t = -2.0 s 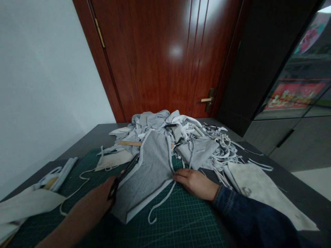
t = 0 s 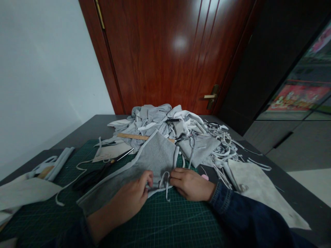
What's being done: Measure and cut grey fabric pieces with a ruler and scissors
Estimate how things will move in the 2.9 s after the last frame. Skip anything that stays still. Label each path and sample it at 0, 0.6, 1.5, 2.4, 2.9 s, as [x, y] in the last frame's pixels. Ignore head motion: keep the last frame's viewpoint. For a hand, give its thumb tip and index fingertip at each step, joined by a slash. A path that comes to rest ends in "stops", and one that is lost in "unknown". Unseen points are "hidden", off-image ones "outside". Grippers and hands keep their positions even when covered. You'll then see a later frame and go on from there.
left hand: [143, 190]/[156, 183] [153, 202]/[173, 200] [138, 199]/[165, 195] [138, 201]/[159, 183] [132, 192]/[148, 178]
right hand: [175, 187]/[171, 188] [172, 183]/[171, 184] [167, 185]/[164, 188] [165, 205]/[156, 195] [162, 211]/[155, 193]

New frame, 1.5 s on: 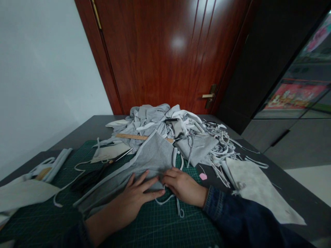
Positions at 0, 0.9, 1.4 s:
left hand: [137, 199]/[163, 194] [137, 201]/[158, 183] [131, 193]/[147, 178]
right hand: [165, 185]/[162, 187] [164, 205]/[155, 195] [161, 211]/[154, 193]

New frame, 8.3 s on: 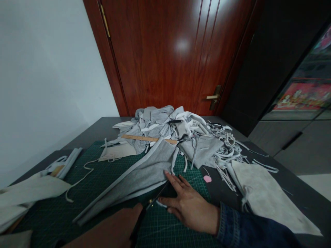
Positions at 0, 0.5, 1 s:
left hand: [129, 239]/[145, 218] [139, 227]/[141, 213] unknown
right hand: [170, 213]/[157, 201] [177, 180]/[166, 175] [177, 183]/[170, 177]

